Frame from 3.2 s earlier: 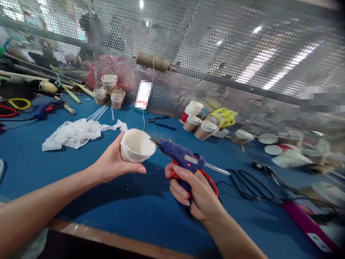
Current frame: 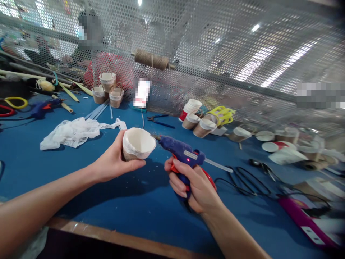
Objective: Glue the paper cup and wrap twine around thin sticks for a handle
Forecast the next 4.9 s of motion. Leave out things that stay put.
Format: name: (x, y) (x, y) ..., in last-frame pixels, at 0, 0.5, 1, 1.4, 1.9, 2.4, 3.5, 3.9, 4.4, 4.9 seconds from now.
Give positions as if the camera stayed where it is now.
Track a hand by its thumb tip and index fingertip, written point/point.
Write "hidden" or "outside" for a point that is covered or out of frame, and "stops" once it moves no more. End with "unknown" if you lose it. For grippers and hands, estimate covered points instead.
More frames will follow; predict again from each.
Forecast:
blue hot glue gun with red trigger: (183, 155) (181, 159) (186, 157) (193, 153) (185, 152) (187, 155) (193, 157) (183, 160) (195, 158) (192, 161)
left hand: (144, 160)/(139, 137) (141, 158)/(135, 134) (142, 165)/(139, 137) (143, 163)/(140, 136) (144, 160)/(141, 137) (143, 160)/(141, 138) (142, 163)/(139, 138) (141, 165)/(139, 140) (141, 165)/(140, 135) (137, 157)/(137, 135)
right hand: (172, 159)/(167, 169) (166, 163)/(173, 176) (171, 162)/(172, 175) (180, 157)/(176, 166) (175, 158)/(171, 166) (173, 158)/(169, 169) (175, 159)/(172, 168) (169, 166)/(179, 182) (176, 161)/(177, 172) (174, 164)/(177, 171)

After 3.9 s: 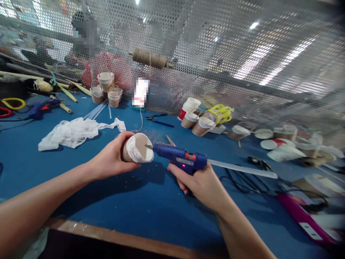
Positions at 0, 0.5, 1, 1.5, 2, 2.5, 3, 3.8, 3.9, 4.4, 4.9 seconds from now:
twine-wrapped paper cup with white lace trim: (138, 148) (138, 146) (136, 143) (137, 145) (136, 144) (135, 142) (134, 140) (132, 137) (132, 137) (137, 144) (138, 145)
blue hot glue gun with red trigger: (182, 158) (193, 156) (190, 159) (189, 160) (189, 160) (189, 159) (188, 160) (189, 162) (189, 162) (189, 150) (185, 153)
left hand: (140, 164)/(137, 139) (139, 164)/(138, 134) (135, 156)/(135, 134) (135, 157)/(137, 135) (135, 156)/(136, 133) (134, 154)/(135, 132) (134, 152)/(134, 130) (132, 148)/(130, 126) (132, 148)/(130, 126) (141, 161)/(139, 137) (143, 163)/(138, 137)
right hand: (168, 165)/(177, 180) (174, 160)/(175, 170) (172, 162)/(175, 169) (172, 162)/(175, 172) (172, 162)/(176, 173) (172, 163)/(176, 174) (171, 164)/(176, 174) (171, 166)/(178, 178) (171, 166)/(179, 180) (180, 156)/(177, 166) (171, 157)/(169, 169)

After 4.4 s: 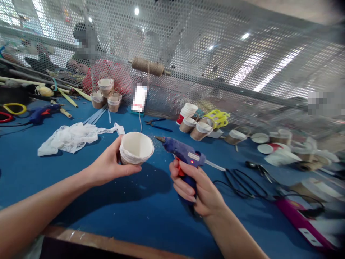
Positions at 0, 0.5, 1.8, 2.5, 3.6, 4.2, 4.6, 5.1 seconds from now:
blue hot glue gun with red trigger: (187, 155) (183, 158) (188, 155) (181, 161) (179, 158) (177, 164) (178, 156) (177, 160)
left hand: (140, 166)/(138, 142) (142, 168)/(137, 142) (141, 174)/(137, 141) (142, 171)/(137, 142) (142, 167)/(139, 141) (137, 165)/(136, 139) (144, 175)/(138, 145) (144, 172)/(138, 142)
right hand: (178, 161)/(175, 171) (169, 163)/(167, 174) (180, 161)/(173, 167) (166, 164)/(164, 173) (168, 163)/(165, 174) (164, 169)/(168, 181) (169, 161)/(165, 170) (165, 164)/(161, 174)

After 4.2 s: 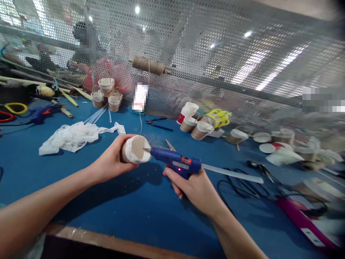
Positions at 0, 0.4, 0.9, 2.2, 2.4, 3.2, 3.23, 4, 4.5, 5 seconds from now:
twine-wrapped paper cup with white lace trim: (136, 150) (139, 153) (138, 152) (137, 150) (137, 148) (137, 148) (137, 148) (134, 144) (133, 142) (132, 141)
blue hot glue gun with red trigger: (178, 163) (179, 155) (177, 159) (187, 158) (193, 159) (188, 163) (188, 163) (187, 163) (186, 165) (185, 168)
left hand: (137, 164)/(136, 138) (145, 174)/(139, 144) (145, 171)/(138, 141) (142, 171)/(138, 139) (138, 163)/(137, 136) (138, 162)/(136, 138) (138, 162)/(135, 138) (135, 158)/(132, 134) (133, 154)/(130, 132) (132, 153)/(129, 130)
right hand: (164, 168)/(169, 179) (170, 160)/(166, 169) (166, 162)/(161, 173) (172, 162)/(169, 172) (175, 163)/(173, 171) (171, 166)/(178, 184) (171, 166)/(177, 183) (170, 167)/(176, 180) (170, 169)/(176, 183) (169, 172)/(175, 183)

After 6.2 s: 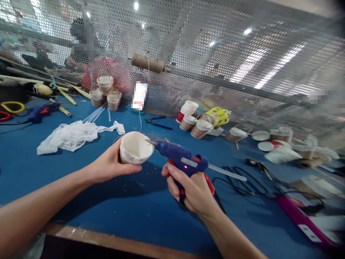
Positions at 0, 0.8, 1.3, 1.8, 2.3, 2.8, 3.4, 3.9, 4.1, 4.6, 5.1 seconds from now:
twine-wrapped paper cup with white lace trim: (136, 148) (142, 165) (141, 165) (134, 149) (135, 150) (137, 153) (136, 147) stops
left hand: (142, 166)/(140, 140) (140, 189)/(151, 167) (139, 190)/(150, 169) (139, 171)/(141, 145) (141, 171)/(140, 140) (141, 174)/(140, 141) (139, 165)/(138, 139) stops
right hand: (167, 163)/(164, 173) (175, 161)/(173, 173) (170, 166)/(170, 179) (176, 161)/(173, 172) (167, 164)/(165, 176) (172, 163)/(170, 172) (175, 160)/(170, 169) (172, 161)/(168, 172) (169, 162)/(167, 174) (169, 163)/(168, 174) (174, 162)/(171, 172)

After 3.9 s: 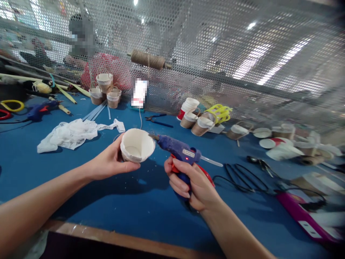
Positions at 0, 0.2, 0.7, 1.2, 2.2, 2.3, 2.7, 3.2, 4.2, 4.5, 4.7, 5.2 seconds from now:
twine-wrapped paper cup with white lace trim: (137, 146) (138, 147) (138, 148) (136, 146) (133, 142) (134, 143) (133, 144) (136, 146) (137, 154) (133, 146) (132, 143) (135, 144)
blue hot glue gun with red trigger: (182, 153) (182, 155) (184, 156) (190, 154) (184, 156) (182, 156) (179, 161) (186, 159) (188, 159) (196, 154) (191, 153) (185, 159)
left hand: (141, 165)/(139, 137) (141, 164)/(140, 135) (140, 166)/(140, 136) (139, 164)/(140, 135) (141, 159)/(134, 134) (141, 160)/(135, 135) (139, 158)/(130, 135) (139, 162)/(133, 137) (137, 174)/(140, 149) (139, 165)/(134, 137) (139, 164)/(130, 131) (137, 157)/(133, 134)
right hand: (173, 158)/(168, 169) (169, 160)/(167, 172) (169, 161)/(168, 171) (175, 159)/(171, 170) (171, 160)/(167, 170) (168, 160)/(164, 172) (162, 165)/(162, 175) (170, 163)/(170, 173) (174, 166)/(174, 173) (178, 159)/(175, 166) (176, 157)/(172, 167) (168, 162)/(174, 180)

